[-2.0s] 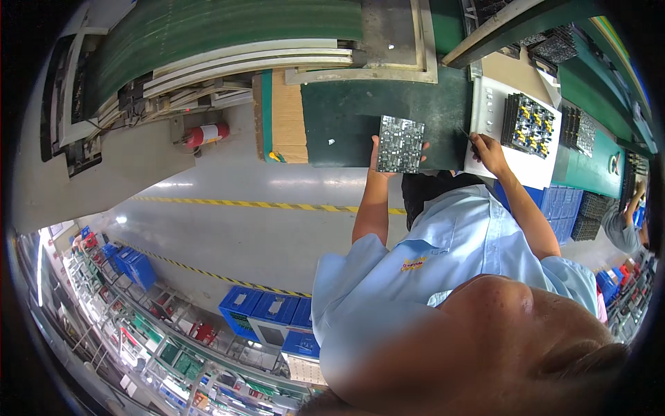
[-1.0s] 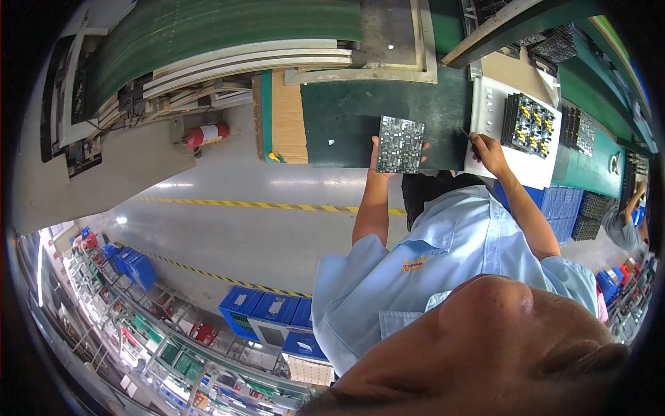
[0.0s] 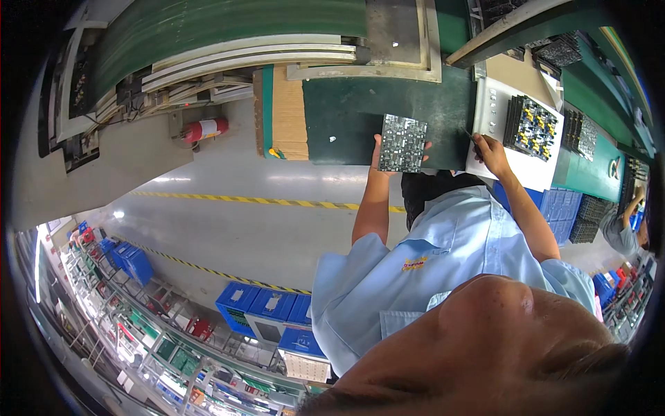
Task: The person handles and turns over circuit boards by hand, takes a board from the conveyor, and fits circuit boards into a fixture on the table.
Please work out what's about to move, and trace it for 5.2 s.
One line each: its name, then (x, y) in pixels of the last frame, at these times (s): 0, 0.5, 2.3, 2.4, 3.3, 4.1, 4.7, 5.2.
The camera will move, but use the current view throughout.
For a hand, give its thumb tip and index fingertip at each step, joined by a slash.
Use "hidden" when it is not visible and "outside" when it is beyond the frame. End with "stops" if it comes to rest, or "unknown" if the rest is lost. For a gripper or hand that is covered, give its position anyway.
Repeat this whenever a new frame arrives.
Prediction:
black circuit board with yellow components: (402, 144) hidden (539, 176) (544, 177) (558, 175) (568, 182) (547, 148) (530, 127)
black-handled scissors: (472, 137) (472, 138) (545, 159) (546, 160) (549, 164) stops
right hand: (476, 134)/(474, 148) (476, 133)/(475, 147) (544, 164)/(548, 158) (544, 164)/(548, 158) (560, 193)/(556, 175) (568, 216)/(573, 183) (557, 154)/(550, 140) (543, 134)/(542, 115)

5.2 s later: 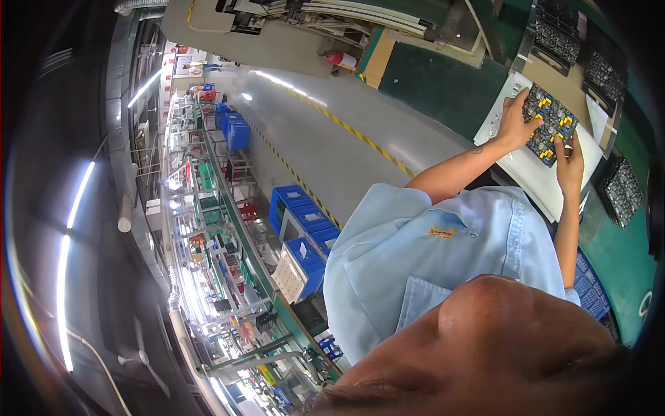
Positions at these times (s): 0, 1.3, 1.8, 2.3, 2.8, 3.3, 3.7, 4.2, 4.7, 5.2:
left hand: (539, 126)/(523, 89) (533, 112)/(514, 83) (536, 109)/(528, 101) (527, 91)/(530, 101) (517, 82)/(530, 101) (519, 84)/(533, 101) (520, 84)/(534, 101) (522, 88)/(535, 105) stops
right hand: (557, 138)/(569, 129) (553, 145)/(568, 143) (535, 141)/(556, 142) (539, 142)/(559, 145) (559, 139)/(553, 140) (553, 136)/(551, 139) (552, 133)/(550, 133) (552, 137)/(551, 138) (559, 140)/(556, 141) (563, 142)/(561, 144)

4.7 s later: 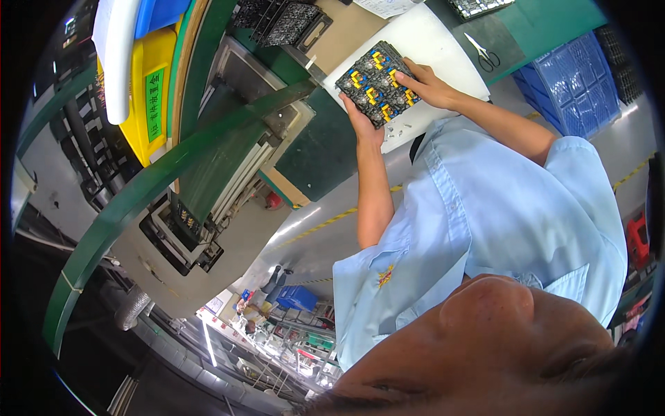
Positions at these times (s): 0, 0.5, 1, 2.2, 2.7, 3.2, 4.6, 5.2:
black circuit board with yellow components: (378, 85) (379, 86) (379, 86) (400, 74) (410, 74) stops
stack of circuit boards: (380, 83) (380, 84) (381, 84) (400, 73) (413, 74) stops
black circuit board with silver solder: hidden hidden hidden hidden hidden hidden (327, 120) (334, 133)
left hand: (339, 94)/(362, 75) (340, 94)/(362, 75) (342, 91)/(366, 75) (359, 76)/(379, 63) (375, 91)/(385, 84) (408, 102)/(401, 93) (332, 142)/(312, 131) (351, 156)/(320, 142)
right hand: (396, 74)/(400, 65) (399, 68)/(404, 58) (398, 64)/(401, 56) (421, 50)/(417, 40) (385, 1)/outside (301, 10)/(291, 2) (331, 74)/(328, 68) (344, 112)/(325, 89)

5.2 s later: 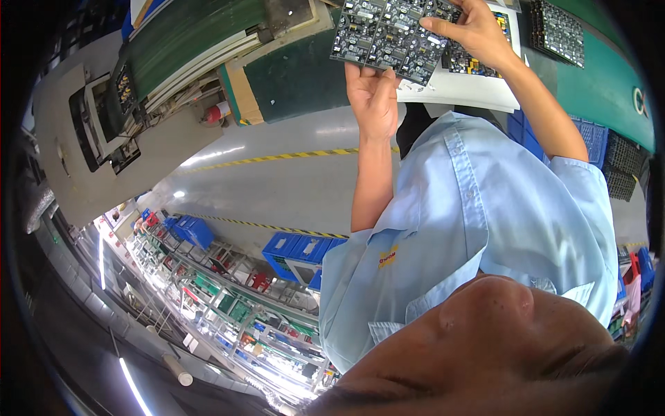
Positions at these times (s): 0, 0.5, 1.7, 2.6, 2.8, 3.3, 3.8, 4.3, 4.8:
black circuit board with silver solder: (393, 36) (396, 42) (380, 56) (366, 85) (366, 84) (370, 81) (361, 78) hidden hidden
left hand: (390, 71)/(362, 38) (406, 74)/(367, 43) (389, 86)/(350, 59) (372, 112)/(348, 92) (372, 112)/(347, 91) (372, 109)/(349, 88) (370, 103)/(348, 83) unknown
right hand: (425, 23)/outside (429, 29)/outside (416, 36)/(406, 11) outside outside outside outside outside outside

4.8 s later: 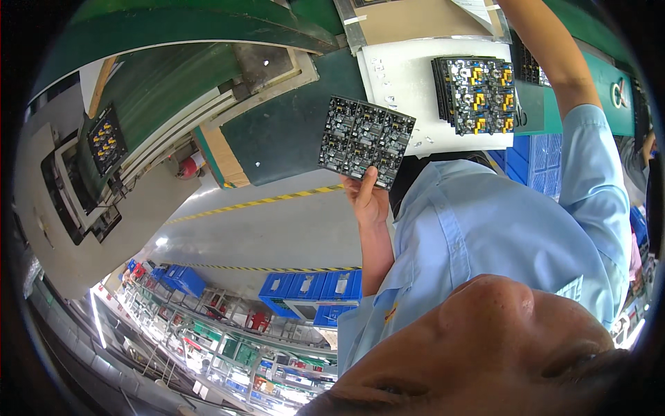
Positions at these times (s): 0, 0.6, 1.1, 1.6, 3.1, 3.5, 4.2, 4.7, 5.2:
black circuit board with silver solder: hidden (258, 119) (251, 55) (263, 52) (254, 63) (254, 65) (306, 112) (324, 120) (391, 93)
right hand: outside (397, 14)/(385, 1) (365, 150)/(363, 135) (371, 149)/(373, 138) (292, 68)/(273, 56) (292, 71)/(272, 58) (323, 113)/(334, 93) (347, 124)/(347, 106) (404, 103)/(412, 90)

